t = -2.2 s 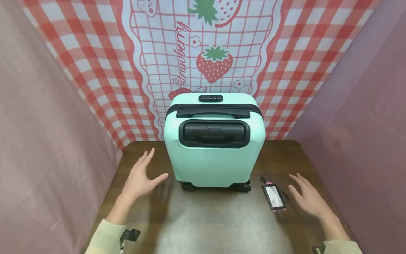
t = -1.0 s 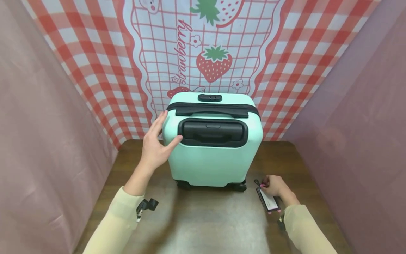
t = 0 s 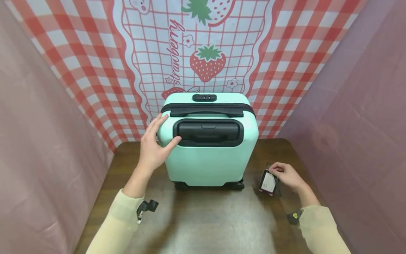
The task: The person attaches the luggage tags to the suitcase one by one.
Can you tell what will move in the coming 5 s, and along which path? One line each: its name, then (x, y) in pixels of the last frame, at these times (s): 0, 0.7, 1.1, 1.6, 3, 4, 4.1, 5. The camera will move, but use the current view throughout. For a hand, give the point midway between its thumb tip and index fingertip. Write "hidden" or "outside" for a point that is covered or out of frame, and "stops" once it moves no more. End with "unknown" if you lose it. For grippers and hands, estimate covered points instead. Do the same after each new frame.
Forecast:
pink luggage tag with black strap: (268, 182) (273, 163) (277, 152) (283, 142) (256, 151) (242, 157) (241, 159) (237, 167)
left hand: (178, 126) (178, 126) (178, 126) (179, 126) (199, 136) (240, 153) (239, 151) (238, 144)
right hand: (271, 170) (278, 153) (283, 142) (291, 131) (269, 140) (250, 146) (250, 148) (250, 161)

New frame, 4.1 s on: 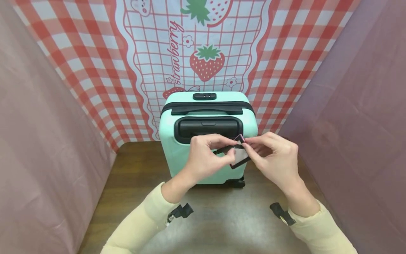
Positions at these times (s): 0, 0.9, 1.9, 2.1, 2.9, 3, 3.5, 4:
pink luggage tag with black strap: (240, 154) (236, 161) (249, 144) (241, 142) (227, 142) (228, 142) (224, 140) (219, 139)
left hand: (239, 146) (237, 140) (191, 113) (182, 112) (194, 102) (196, 100) (202, 101) (204, 104)
right hand: (249, 144) (249, 156) (265, 126) (253, 131) (238, 132) (238, 131) (231, 128) (225, 121)

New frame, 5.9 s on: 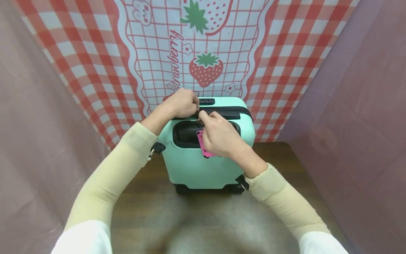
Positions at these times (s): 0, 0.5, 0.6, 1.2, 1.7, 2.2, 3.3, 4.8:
pink luggage tag with black strap: (207, 145) (207, 143) (207, 143) (208, 144) (206, 142) (204, 135) (208, 133) (210, 136)
left hand: (197, 109) (200, 109) (200, 108) (199, 109) (200, 104) (200, 94) (206, 105) (207, 108)
right hand: (207, 125) (208, 126) (209, 126) (208, 126) (210, 119) (207, 108) (210, 103) (211, 106)

